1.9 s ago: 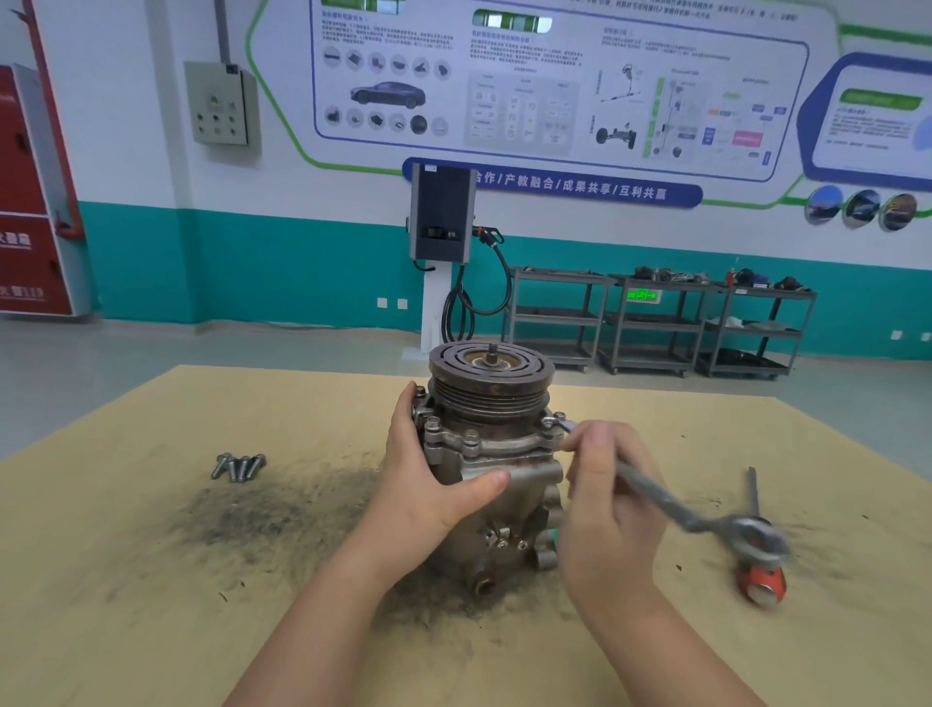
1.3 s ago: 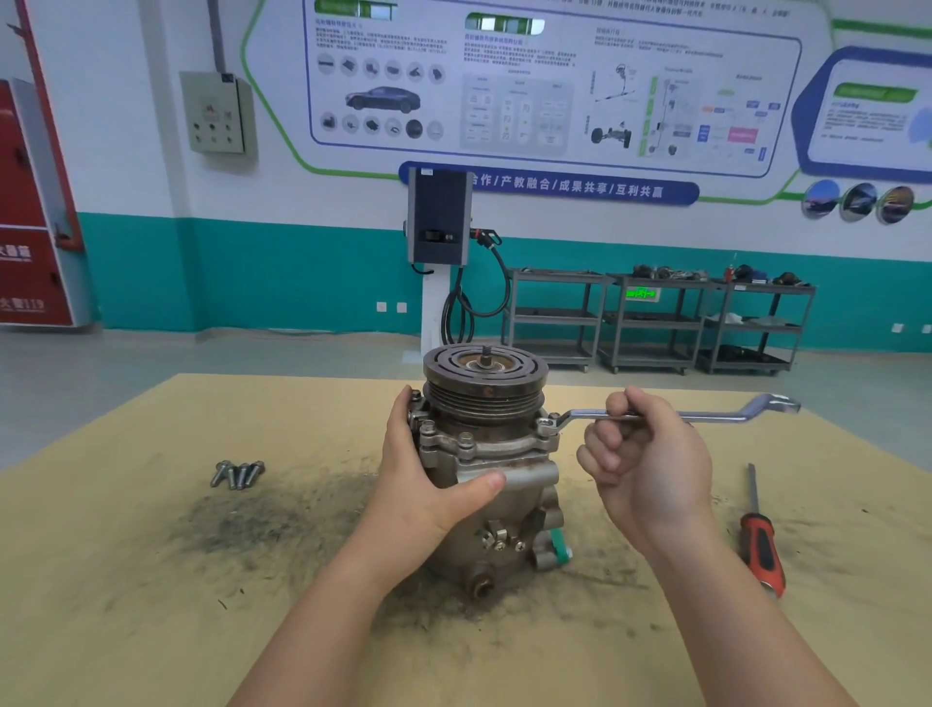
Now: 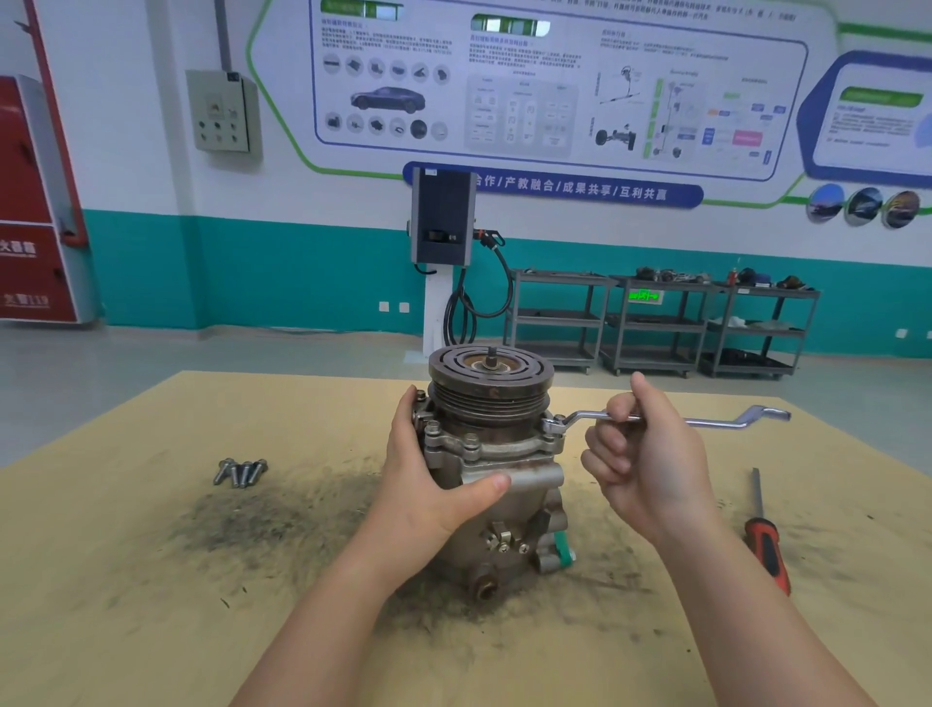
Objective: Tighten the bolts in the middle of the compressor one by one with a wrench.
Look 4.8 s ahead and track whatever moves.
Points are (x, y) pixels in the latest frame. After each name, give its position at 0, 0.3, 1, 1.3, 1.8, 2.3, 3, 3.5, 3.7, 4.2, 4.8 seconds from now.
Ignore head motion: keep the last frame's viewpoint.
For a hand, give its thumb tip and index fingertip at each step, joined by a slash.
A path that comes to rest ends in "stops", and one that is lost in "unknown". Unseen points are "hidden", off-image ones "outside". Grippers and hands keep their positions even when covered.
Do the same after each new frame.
silver offset ring wrench: (667, 421) (647, 404) (636, 409) (682, 470) (689, 420) (626, 389) (623, 420) (635, 403) (643, 415) (600, 518) (676, 420)
left hand: (515, 481)/(423, 376) (515, 482)/(423, 375) (515, 484)/(422, 371) (514, 485)/(422, 373) (513, 486)/(427, 372) (500, 484)/(430, 372) stops
right hand: (627, 376)/(618, 419) (602, 372)/(619, 408) (616, 363)/(611, 402) (604, 434)/(622, 464) (630, 377)/(595, 412) (606, 373)/(615, 396) (602, 401)/(617, 418) (612, 386)/(625, 410) (619, 398)/(628, 422) (557, 442)/(533, 475) (613, 379)/(569, 403)

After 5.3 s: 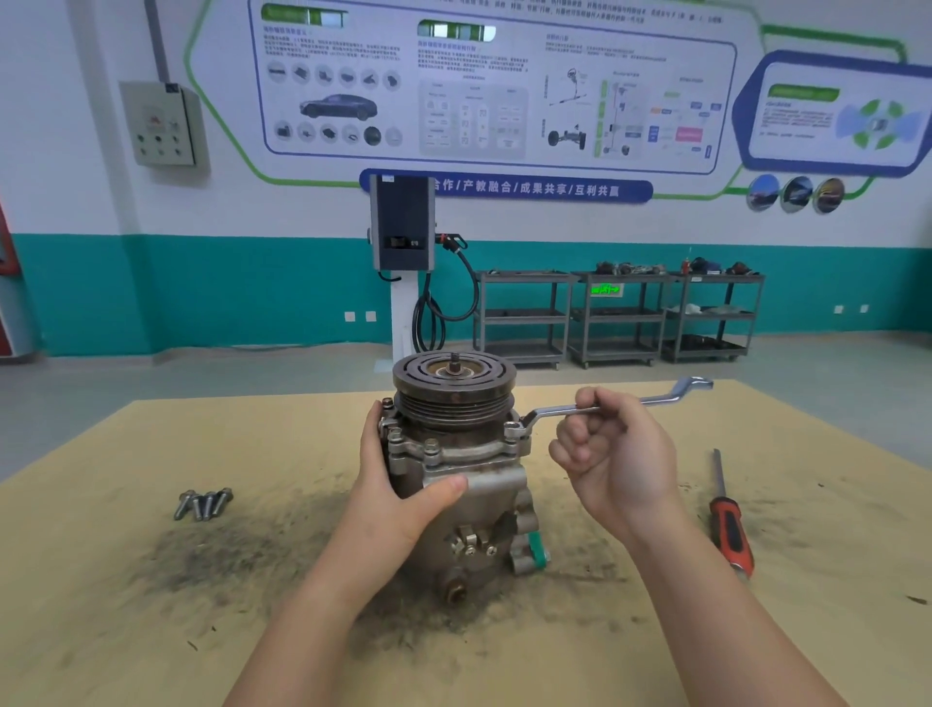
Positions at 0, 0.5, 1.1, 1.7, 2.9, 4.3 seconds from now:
silver offset ring wrench: (612, 407) (619, 458) (644, 434) (610, 409) (624, 408) (619, 423)
left hand: (475, 475)/(386, 386) (467, 470)/(390, 395) (461, 470)/(414, 407) (451, 447)/(403, 398) (449, 454)/(406, 427) (458, 461)/(399, 420)
right hand: (589, 396)/(581, 408) (586, 419)/(539, 427) (583, 403)/(551, 427) (576, 399)/(573, 406) (601, 397)/(586, 411) (605, 400)/(582, 423)

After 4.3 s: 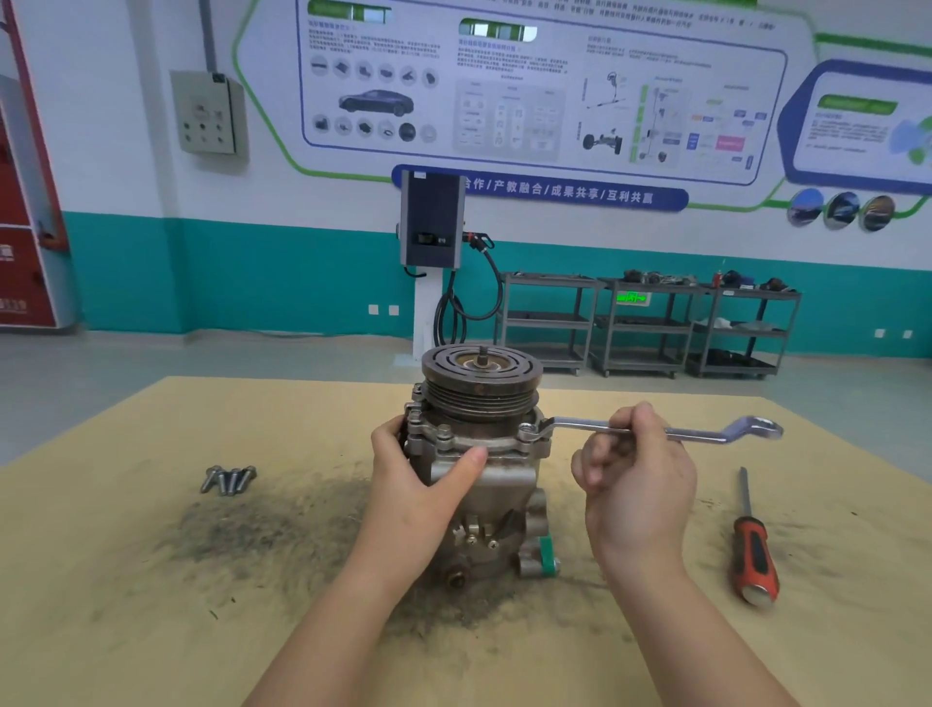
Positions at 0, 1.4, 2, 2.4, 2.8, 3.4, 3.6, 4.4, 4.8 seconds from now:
silver offset ring wrench: (648, 431) (628, 418) (594, 474) (647, 417) (659, 432) (519, 497) (607, 477) (614, 409) (657, 452)
left hand: (482, 457)/(424, 412) (507, 490)/(419, 405) (512, 489)/(420, 404) (509, 487)/(420, 407) (509, 482)/(419, 406) (517, 478)/(429, 396) (519, 485)/(423, 402) (509, 488)/(424, 403) (508, 487)/(425, 404)
right hand: (634, 407)/(610, 428) (613, 405)/(615, 415) (561, 434)/(525, 448) (632, 390)/(605, 416) (632, 399)/(596, 429) (498, 457)/(491, 457) (558, 427)/(529, 436) (599, 399)/(590, 403) (620, 431)/(590, 438)

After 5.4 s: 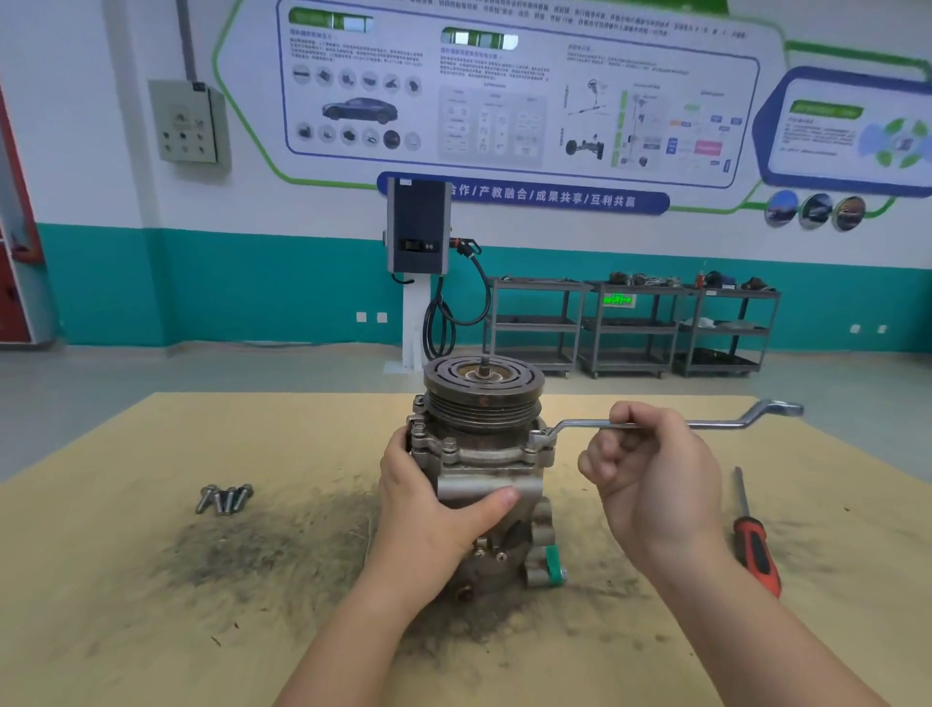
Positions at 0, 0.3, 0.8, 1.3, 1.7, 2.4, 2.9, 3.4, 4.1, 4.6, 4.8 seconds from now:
silver offset ring wrench: (666, 424) (629, 413) (497, 513) (677, 421) (629, 415) (433, 478) (674, 425) (657, 439) (679, 434) (644, 428) (660, 447)
left hand: (517, 502)/(426, 412) (517, 501)/(424, 415) (489, 475)/(416, 429) (514, 501)/(423, 419) (517, 504)/(411, 399) unknown
right hand: (621, 412)/(611, 424) (608, 408)/(605, 418) (479, 489)/(467, 491) (621, 406)/(599, 424) (603, 412)/(601, 420) (437, 455)/(447, 454) (627, 404)/(602, 421) (616, 431)/(593, 443) (657, 410)/(602, 436) (614, 411)/(607, 430) (619, 426)/(601, 448)

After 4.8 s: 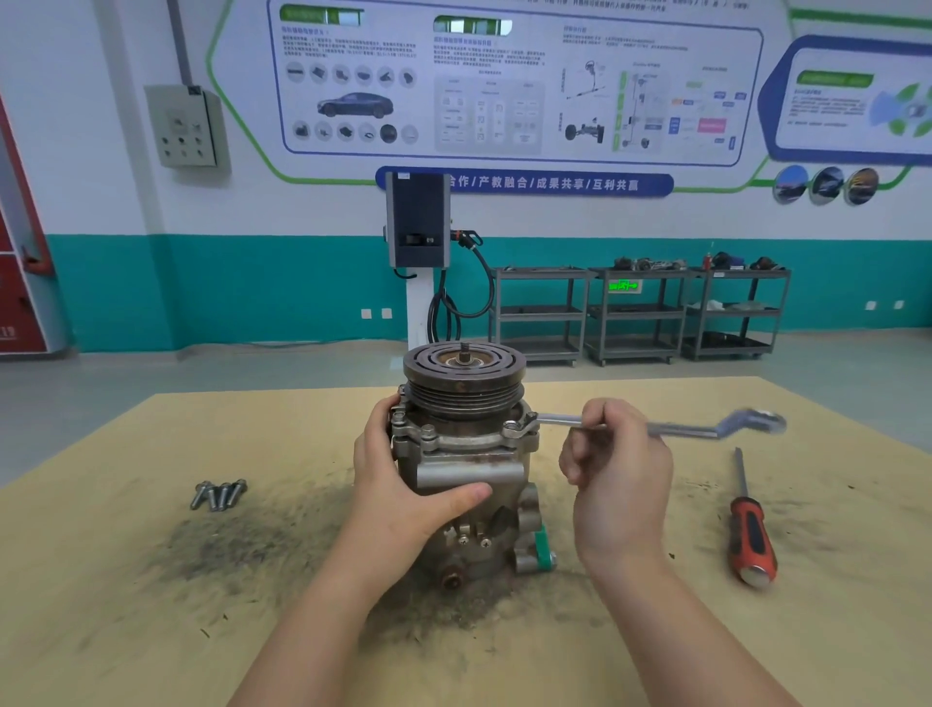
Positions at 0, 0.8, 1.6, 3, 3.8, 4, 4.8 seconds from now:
silver offset ring wrench: (641, 427) (647, 419) (590, 462) (629, 413) (671, 417) (636, 415) (468, 496)
left hand: (494, 492)/(410, 389) (488, 491)/(408, 392) (497, 498)/(411, 392) (483, 495)/(415, 387) (567, 456)/(436, 426) (536, 463)/(412, 422) (389, 403)/(424, 410)
right hand: (600, 408)/(581, 430) (602, 403)/(586, 429) (535, 413)/(505, 432) (590, 403)/(588, 419) (624, 399)/(622, 413) (599, 393)/(601, 410) (444, 458)/(462, 462)

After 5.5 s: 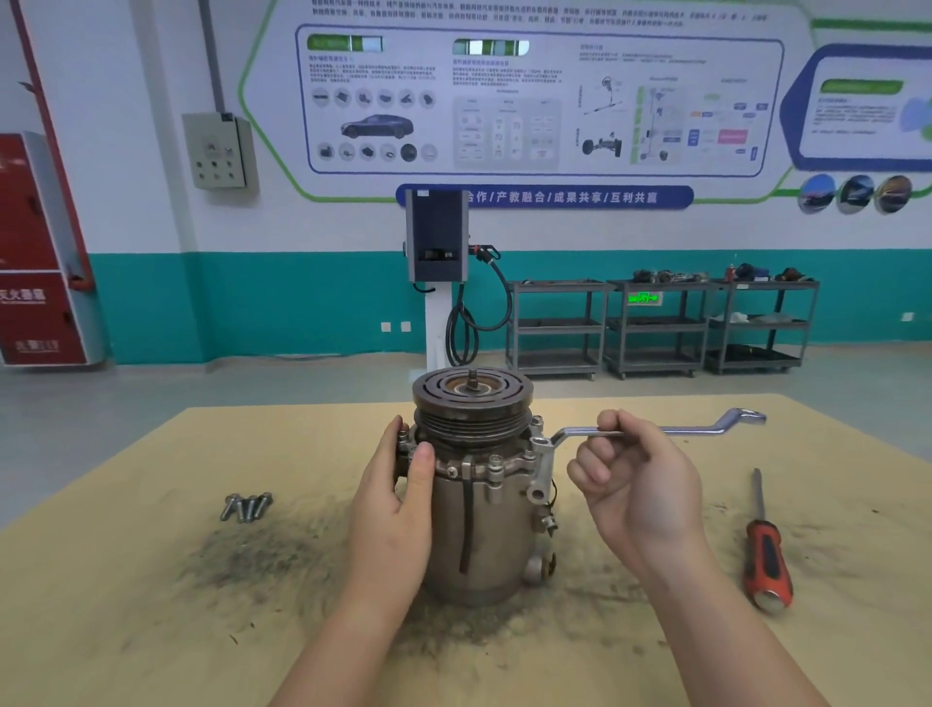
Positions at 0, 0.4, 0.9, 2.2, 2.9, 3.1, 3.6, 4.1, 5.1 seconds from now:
silver offset ring wrench: (650, 430) (638, 466) (680, 436) (641, 465) (616, 508) (483, 518) (670, 436) (636, 427) (595, 411)
left hand: (423, 446)/(398, 405) (423, 442)/(401, 405) (419, 449)/(420, 437) (453, 445)/(386, 414) (507, 492)/(391, 410) (507, 494)/(400, 414) (508, 496)/(395, 409) (534, 483)/(529, 439) (508, 476)/(384, 403)
right hand: (611, 415)/(605, 428) (579, 428)/(549, 455) (645, 402)/(600, 425) (564, 414)/(537, 435) (557, 440)/(534, 472) (473, 475)/(484, 469) (601, 410)/(584, 433) (585, 415)/(573, 424) (574, 398)/(576, 411)

